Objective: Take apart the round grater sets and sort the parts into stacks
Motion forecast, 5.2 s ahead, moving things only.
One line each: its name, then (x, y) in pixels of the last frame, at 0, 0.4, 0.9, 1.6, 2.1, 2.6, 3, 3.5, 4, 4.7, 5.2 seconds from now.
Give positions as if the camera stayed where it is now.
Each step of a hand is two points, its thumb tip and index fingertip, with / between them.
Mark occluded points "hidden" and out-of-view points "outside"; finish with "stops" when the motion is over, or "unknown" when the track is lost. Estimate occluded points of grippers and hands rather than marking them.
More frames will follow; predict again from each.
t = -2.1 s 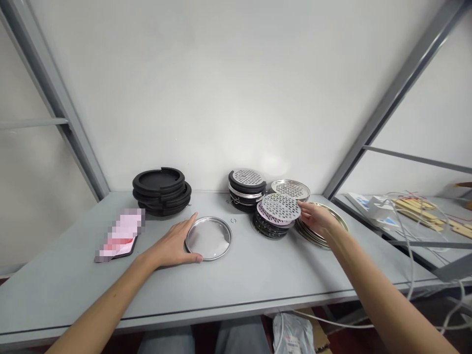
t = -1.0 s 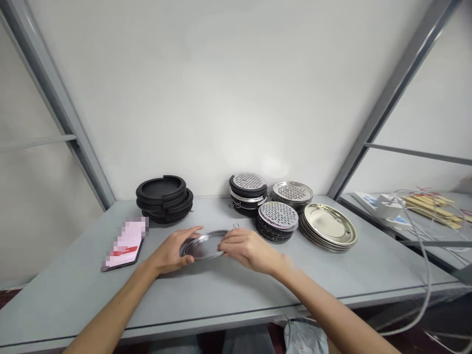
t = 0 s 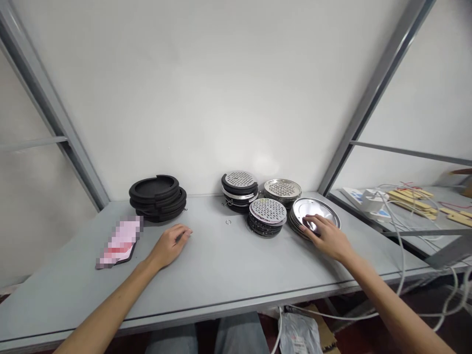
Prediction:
black round plastic holder: (239, 187) (239, 187) (229, 184) (196, 242) (195, 233) (100, 180) (135, 185) (147, 186) (149, 187) stops
perforated silver lid: (239, 178) (239, 178) (234, 175) (196, 226) (214, 226) (210, 215) (198, 236) (195, 235) stops
left hand: (190, 231)/(192, 236) (191, 231)/(190, 238) (185, 228)/(192, 227) (193, 250)/(201, 235) (174, 229)/(180, 218) (83, 200)/(80, 185) (117, 197)/(122, 191) (130, 184)/(126, 172) (140, 193)/(132, 176) (138, 195)/(137, 182) (144, 195)/(143, 184)
right hand: (302, 226)/(302, 221) (252, 188)/(252, 174) (235, 192)/(229, 186) (206, 245)/(198, 236) (214, 234)/(207, 225) (225, 231)/(219, 220) (217, 252)/(203, 249) (181, 204)/(187, 185) (168, 195)/(172, 181) (168, 196)/(169, 185) (169, 195)/(168, 184)

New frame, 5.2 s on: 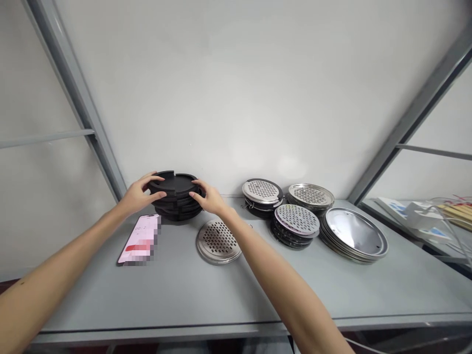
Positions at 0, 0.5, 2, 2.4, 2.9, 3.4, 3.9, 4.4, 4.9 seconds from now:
left hand: (166, 192)/(164, 180) (199, 240)/(202, 205) (218, 264)/(218, 222) (217, 266)/(222, 227) (216, 263)/(217, 221) (216, 252)/(215, 220) (216, 254)/(216, 219) (221, 257)/(216, 222) (221, 254)/(220, 227)
right hand: (190, 193)/(190, 182) (221, 254)/(220, 214) (223, 261)/(223, 231) (228, 238)/(230, 221) (221, 266)/(220, 231) (226, 258)/(221, 228) (225, 254)/(220, 232) (223, 258)/(215, 241) (223, 253)/(219, 243)

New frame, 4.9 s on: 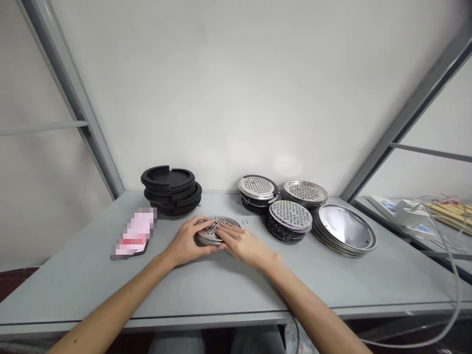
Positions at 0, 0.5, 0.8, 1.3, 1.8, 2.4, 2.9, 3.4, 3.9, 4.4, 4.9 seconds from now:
perforated silver lid: (217, 229) (215, 221) (210, 222) (211, 221) (208, 221) (223, 207) (306, 179) (307, 189) stops
spiked metal grater disc: hidden hidden hidden hidden hidden (216, 232) (213, 238) (213, 238) (215, 237) (215, 238) (222, 248)
gold metal tray: hidden hidden hidden hidden hidden (216, 234) (213, 238) (213, 239) (215, 238) (215, 239) (222, 249)
left hand: (216, 248)/(216, 222) (206, 230)/(200, 204) (211, 229)/(195, 201) (210, 230)/(199, 202) (210, 227)/(194, 202) (220, 246)/(198, 204) (208, 258)/(206, 216) (209, 259)/(210, 223) (210, 260)/(209, 224) (208, 262)/(208, 223) (215, 272)/(216, 228)
right hand: (218, 247)/(213, 237) (224, 235)/(218, 225) (218, 232)/(216, 226) (218, 229)/(217, 227) (215, 230)/(216, 228) (240, 203)/(233, 204) (334, 170)/(327, 177) (333, 177)/(329, 177) (290, 198)/(282, 194) (249, 224)/(247, 226) (235, 222)/(231, 219)

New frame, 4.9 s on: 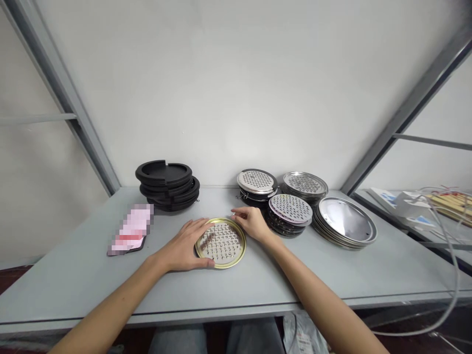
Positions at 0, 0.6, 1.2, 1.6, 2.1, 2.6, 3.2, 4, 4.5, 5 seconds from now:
spiked metal grater disc: (221, 243) (225, 244) (232, 242) (231, 242) (229, 243) (220, 238) (225, 242) (220, 240) stops
gold metal tray: (221, 244) (225, 245) (232, 243) (231, 243) (230, 244) (220, 239) (225, 243) (220, 242) (221, 242) (222, 254)
left hand: (214, 267)/(214, 224) (218, 268)/(220, 227) (224, 267)/(226, 227) (225, 267)/(227, 225) (222, 267)/(225, 225) (214, 259)/(217, 223) (211, 244)/(211, 215) (209, 265)/(214, 216) (210, 269)/(215, 214) (209, 272)/(215, 217)
right hand: (233, 216)/(230, 214) (232, 219)/(230, 219) (240, 222)/(238, 224) (239, 221)/(238, 223) (243, 214)/(241, 215) (241, 217)/(237, 220) (237, 228)/(231, 230) (236, 225)/(232, 230) (237, 223)/(232, 227) (241, 221)/(237, 227)

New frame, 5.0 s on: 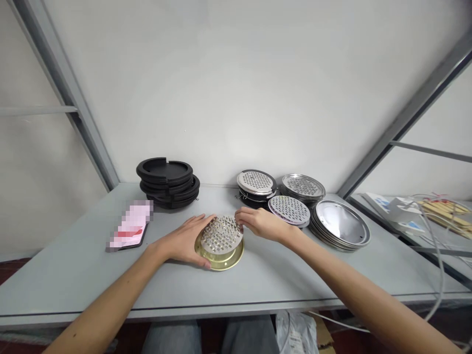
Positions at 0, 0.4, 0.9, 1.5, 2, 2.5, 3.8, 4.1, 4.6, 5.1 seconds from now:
spiked metal grater disc: (221, 236) (287, 199) (291, 205) (296, 206) stops
gold metal tray: (221, 253) (218, 242) (218, 242) (215, 237) (357, 192) (343, 218) (343, 218) (346, 222) stops
left hand: (208, 270)/(215, 216) (209, 267)/(214, 216) (207, 265)/(215, 218) (209, 259)/(215, 220) (197, 217)/(211, 210) (205, 223)/(213, 222) (208, 228)/(212, 227) (209, 229)/(212, 226) (209, 230)/(212, 228) (206, 228)/(211, 223)
right hand: (241, 221)/(237, 227) (313, 200)/(307, 200) (311, 214)/(307, 214) (240, 257)/(232, 238) (355, 229)/(361, 215) (333, 236)/(331, 230) (329, 201)/(321, 205) (317, 196)/(311, 188) (242, 206)/(237, 194) (250, 188)/(249, 182)

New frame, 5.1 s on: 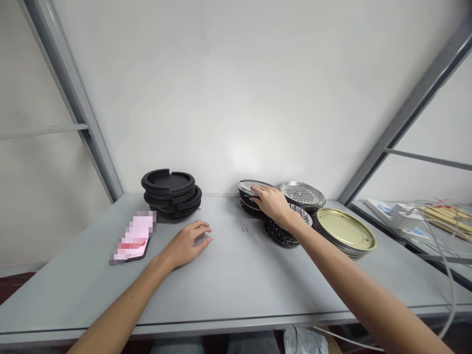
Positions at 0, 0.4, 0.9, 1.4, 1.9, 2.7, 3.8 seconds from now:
black round plastic holder: (257, 192) (225, 215) (202, 213) (195, 203) (220, 173) (176, 181) (175, 177)
perforated tin with blue base: (256, 187) (229, 214) (265, 192) (212, 241) stops
left hand: (209, 238)/(214, 233) (208, 229)/(198, 200) (189, 217)/(182, 206) (182, 211)/(174, 202) (182, 182)/(174, 160) (174, 187)/(169, 173) (166, 182)/(166, 170)
right hand: (252, 197)/(250, 191) (247, 228)/(237, 212) (283, 200)/(275, 191) (217, 261)/(214, 229) (230, 186)/(231, 178) (203, 185)/(192, 174) (207, 189)/(203, 178)

